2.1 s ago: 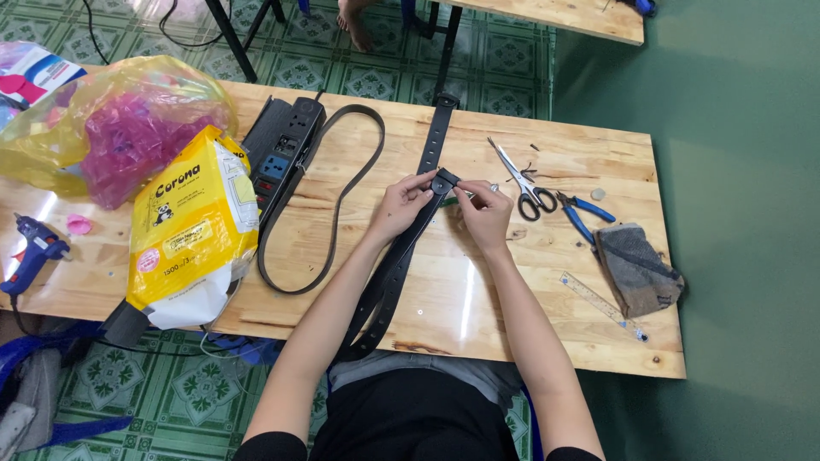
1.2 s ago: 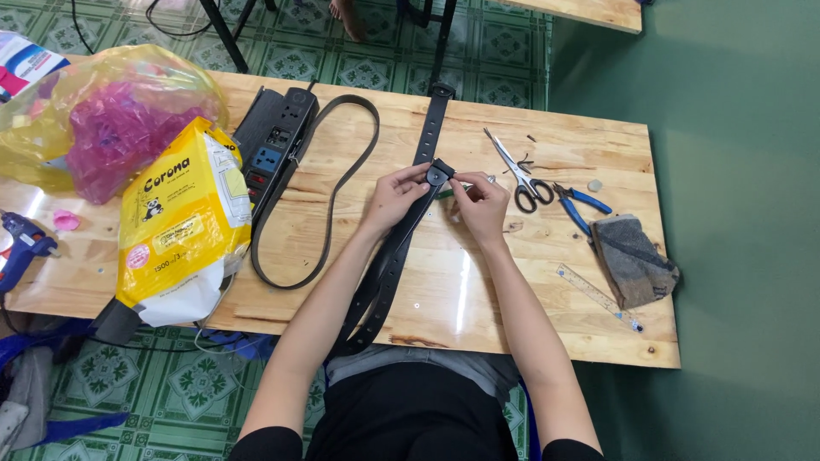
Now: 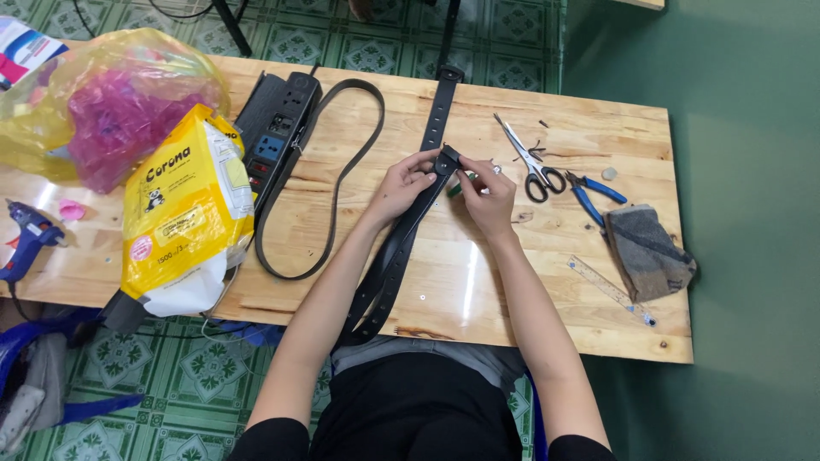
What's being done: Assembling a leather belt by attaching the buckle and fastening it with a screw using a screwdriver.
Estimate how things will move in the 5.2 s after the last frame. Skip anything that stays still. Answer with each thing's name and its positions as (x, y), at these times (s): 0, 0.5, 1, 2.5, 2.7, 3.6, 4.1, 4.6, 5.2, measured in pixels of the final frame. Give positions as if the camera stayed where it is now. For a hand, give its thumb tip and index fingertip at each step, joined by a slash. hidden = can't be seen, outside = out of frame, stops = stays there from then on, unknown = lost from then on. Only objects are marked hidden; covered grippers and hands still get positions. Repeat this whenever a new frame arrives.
black leather belt with metal buckle: (425, 200) (426, 199) (428, 205) (438, 188) (435, 189) (437, 191) (436, 186) (428, 185) (428, 183)
left hand: (436, 179)/(440, 152) (437, 177)/(440, 150) (439, 184)/(440, 155) (445, 192)/(444, 148) (447, 199)/(443, 149) (450, 201)/(443, 149) (438, 201)/(440, 155) (443, 188)/(433, 155) (445, 184)/(435, 151)
right hand: (459, 170)/(460, 157) (454, 177)/(447, 153) (453, 182)/(445, 151) (442, 188)/(441, 157) (443, 186)/(442, 157) (446, 186)/(452, 148) (434, 196)/(432, 160) (433, 199)/(428, 177) (434, 199)/(435, 161)

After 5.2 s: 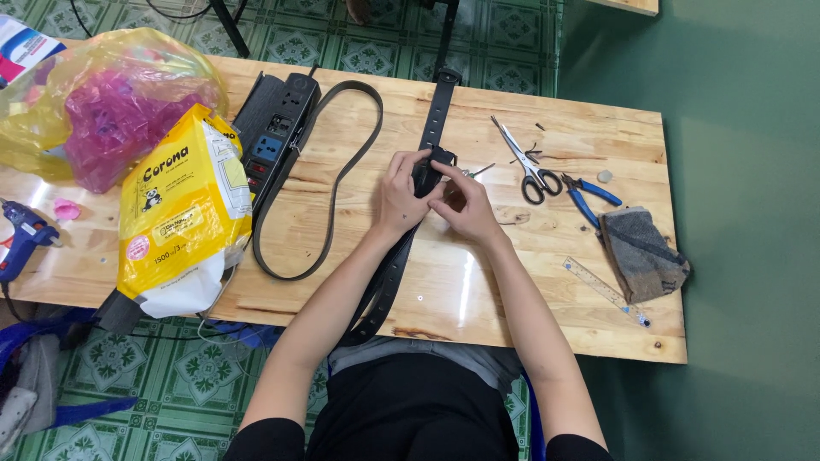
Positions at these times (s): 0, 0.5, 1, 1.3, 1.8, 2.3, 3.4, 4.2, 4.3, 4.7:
black leather belt with metal buckle: (425, 184) (428, 185) (428, 184) (428, 186) (428, 187) (432, 190) (437, 194) stops
left hand: (442, 185)/(432, 152) (440, 195)/(439, 149) (439, 194)/(423, 134) (438, 194)/(423, 135) (438, 194)/(425, 137) (442, 203)/(442, 149) (444, 203)/(451, 157) (446, 205)/(450, 160) (445, 206)/(449, 159) (443, 204)/(443, 152)
right hand: (431, 200)/(432, 163) (440, 189)/(442, 155) (441, 188)/(444, 153) (441, 188)/(447, 152) (440, 189)/(447, 148) (440, 190)/(453, 147) (442, 190)/(450, 160) (445, 185)/(452, 149) (443, 186)/(452, 147) (438, 190)/(445, 153)

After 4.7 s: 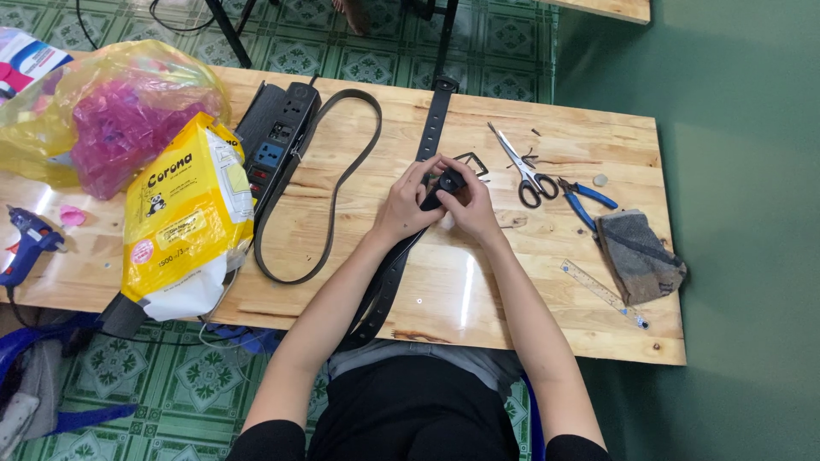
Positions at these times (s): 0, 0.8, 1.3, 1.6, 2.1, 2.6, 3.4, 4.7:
black leather belt with metal buckle: (434, 200) (432, 195) (430, 194) (430, 189) (436, 180) (439, 183) (442, 185) (440, 190)
left hand: (441, 207)/(441, 155) (438, 207)/(432, 157) (443, 196)/(436, 178) (441, 195)/(437, 177) (448, 185)/(439, 168) (451, 186)/(436, 162) (458, 191)/(440, 171) (457, 194)/(440, 179)
right hand: (436, 192)/(443, 156) (431, 196)/(434, 161) (436, 187)/(429, 162) (435, 190)/(428, 163) (448, 177)/(444, 146) (456, 172)/(450, 147) (457, 175)/(453, 144) (463, 172)/(464, 150)

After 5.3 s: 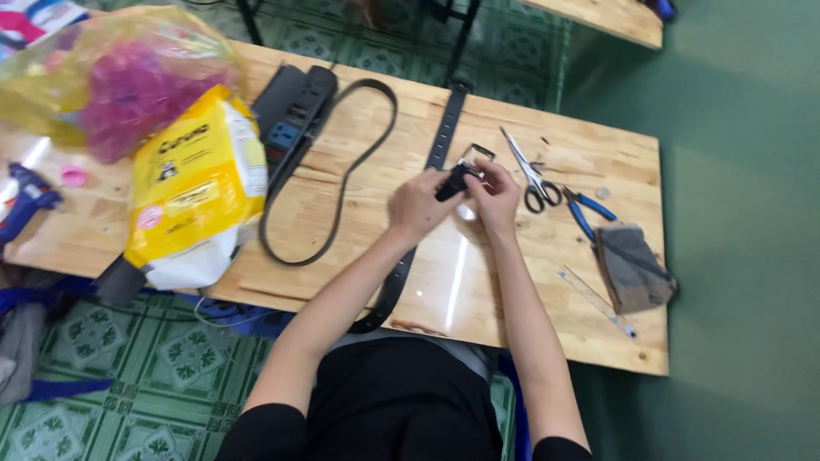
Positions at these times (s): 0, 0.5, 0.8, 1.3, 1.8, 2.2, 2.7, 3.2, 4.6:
black leather belt with metal buckle: (448, 188) (444, 194) (444, 195) (449, 197) (453, 199) (452, 197) (453, 199) (446, 195) (455, 205)
left hand: (467, 196)/(452, 177) (458, 199)/(445, 174) (459, 199)/(443, 178) (468, 207)/(451, 184) (466, 213)/(456, 185) (462, 212)/(456, 185) (466, 215)/(457, 185) (462, 197)/(452, 172) (458, 196)/(461, 178)
right hand: (463, 177)/(476, 159) (454, 185)/(465, 164) (458, 183)/(466, 166) (472, 175)/(480, 162) (474, 175)/(496, 166) (482, 170)/(505, 157) (485, 170)/(501, 160) (481, 169)/(497, 158) (489, 171)/(503, 163)

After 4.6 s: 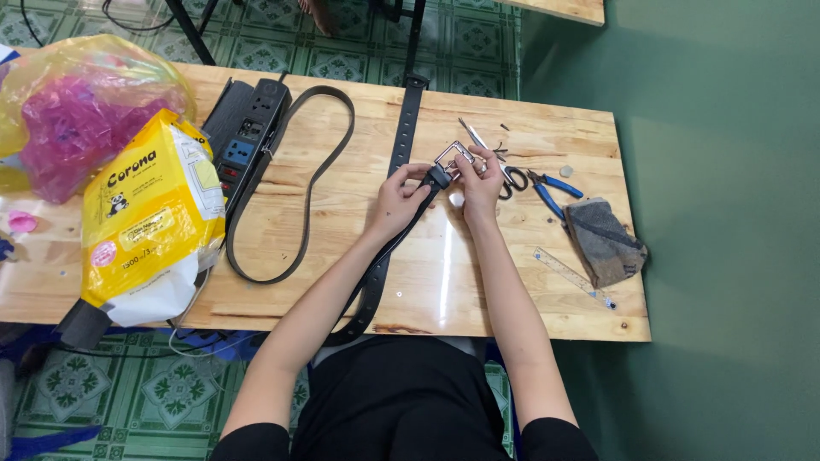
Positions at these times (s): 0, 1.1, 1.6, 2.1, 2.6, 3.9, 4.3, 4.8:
black leather belt with metal buckle: (427, 195) (424, 195) (419, 189) (405, 208) (408, 209) (414, 187) (414, 188) (403, 214)
left hand: (429, 186)/(430, 167) (437, 201)/(443, 179) (432, 192)/(433, 166) (423, 185)/(424, 161) (424, 187)/(427, 165) (427, 189)/(419, 158) (429, 193)/(418, 160) (417, 192)/(417, 160)
right hand: (458, 158)/(470, 150) (461, 157)/(470, 149) (453, 163)/(458, 146) (434, 174)/(436, 156) (438, 171)/(436, 160) (423, 185)/(428, 188) (425, 181)/(429, 180) (428, 178)/(436, 153)

